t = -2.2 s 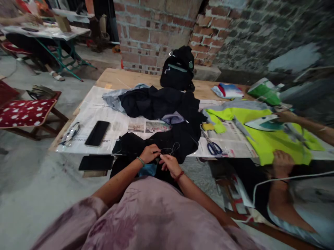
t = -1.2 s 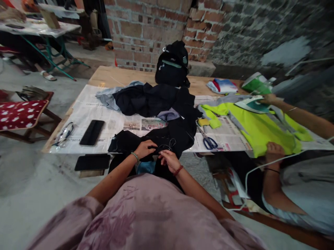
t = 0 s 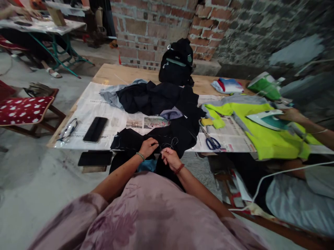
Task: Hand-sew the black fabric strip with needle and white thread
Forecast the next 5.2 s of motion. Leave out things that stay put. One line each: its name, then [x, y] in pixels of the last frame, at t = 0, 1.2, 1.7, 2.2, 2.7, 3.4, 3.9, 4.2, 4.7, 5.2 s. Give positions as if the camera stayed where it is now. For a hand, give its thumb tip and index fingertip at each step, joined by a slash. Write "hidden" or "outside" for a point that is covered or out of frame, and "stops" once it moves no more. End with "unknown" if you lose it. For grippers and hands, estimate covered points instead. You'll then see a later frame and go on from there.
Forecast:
needle with white thread: [161, 151] [161, 149] [161, 150] [161, 150] [161, 150] [160, 148] [163, 152] [162, 152] [168, 143] [169, 143]
left hand: [157, 143]/[158, 144] [159, 149]/[159, 147] [157, 145]/[159, 143] [161, 151]/[160, 148] [159, 147]/[160, 148] stops
right hand: [161, 152]/[161, 154] [161, 148]/[161, 150] [161, 150]/[161, 152] [162, 151]/[162, 152] [161, 150]/[162, 153] [160, 150]/[162, 152] [161, 151]/[162, 154] [162, 153]/[162, 155] [170, 140]/[168, 141] [170, 142]/[169, 144]

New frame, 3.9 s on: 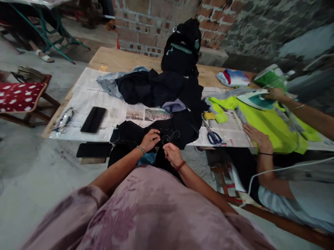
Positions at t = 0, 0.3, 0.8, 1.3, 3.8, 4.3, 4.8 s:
needle with white thread: [163, 145] [162, 145] [169, 136] [170, 136] hidden hidden [185, 114]
right hand: [162, 144]/[163, 147] [162, 146]/[162, 148] [172, 133]/[168, 134] [171, 135]/[170, 137] unknown

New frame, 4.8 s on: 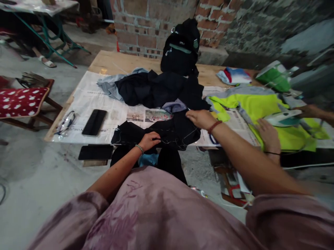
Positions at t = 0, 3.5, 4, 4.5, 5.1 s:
needle with white thread: [186, 115] [183, 129] [183, 129] [183, 129] hidden
right hand: [187, 119]/[186, 118] [170, 178]/[171, 178] [167, 182]/[171, 183] [162, 178]/[161, 180] [187, 131]/[183, 130]

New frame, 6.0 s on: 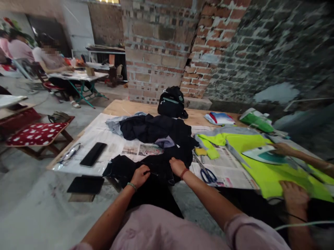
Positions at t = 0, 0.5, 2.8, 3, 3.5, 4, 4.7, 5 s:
right hand: [172, 164]/[171, 164] [172, 164]/[171, 165] [174, 163]/[170, 163] [173, 163]/[171, 164] [173, 164]/[172, 165] [174, 164]/[173, 165] [167, 178]/[163, 180] [154, 178]/[151, 179]

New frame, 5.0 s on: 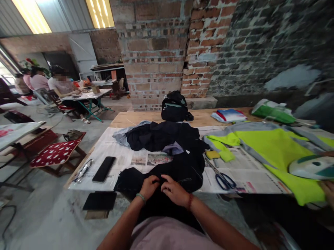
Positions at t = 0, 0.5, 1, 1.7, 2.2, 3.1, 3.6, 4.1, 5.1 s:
left hand: [157, 183]/[160, 182] [160, 175]/[162, 172] [142, 178]/[142, 178] [151, 176]/[154, 171] [169, 177]/[173, 165] [167, 179]/[170, 178] [161, 175]/[165, 170] [162, 178]/[165, 174] [158, 174]/[161, 172]
right hand: [166, 190]/[162, 192] [179, 172]/[176, 175] [182, 171]/[179, 173] [184, 175]/[181, 177] stops

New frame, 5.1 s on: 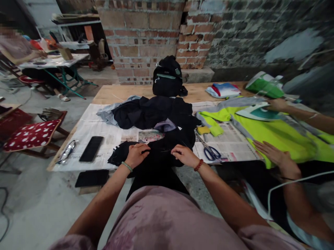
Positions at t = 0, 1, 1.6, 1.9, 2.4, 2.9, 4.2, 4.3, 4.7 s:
needle with white thread: hidden hidden hidden hidden hidden [186, 144] [166, 158] [162, 165] [162, 165]
left hand: [148, 152]/[151, 150] [153, 154]/[153, 155] [154, 152]/[153, 154] [151, 149]/[150, 150] [152, 154]/[152, 154] [151, 153]/[152, 152] [153, 157]/[154, 157] stops
right hand: [174, 153]/[171, 155] [174, 154]/[172, 155] [174, 153]/[171, 155] [173, 153]/[171, 154] [173, 152]/[171, 154] [188, 141]/[184, 135] [169, 159]/[166, 149] [163, 166]/[159, 159] [162, 166]/[162, 164]

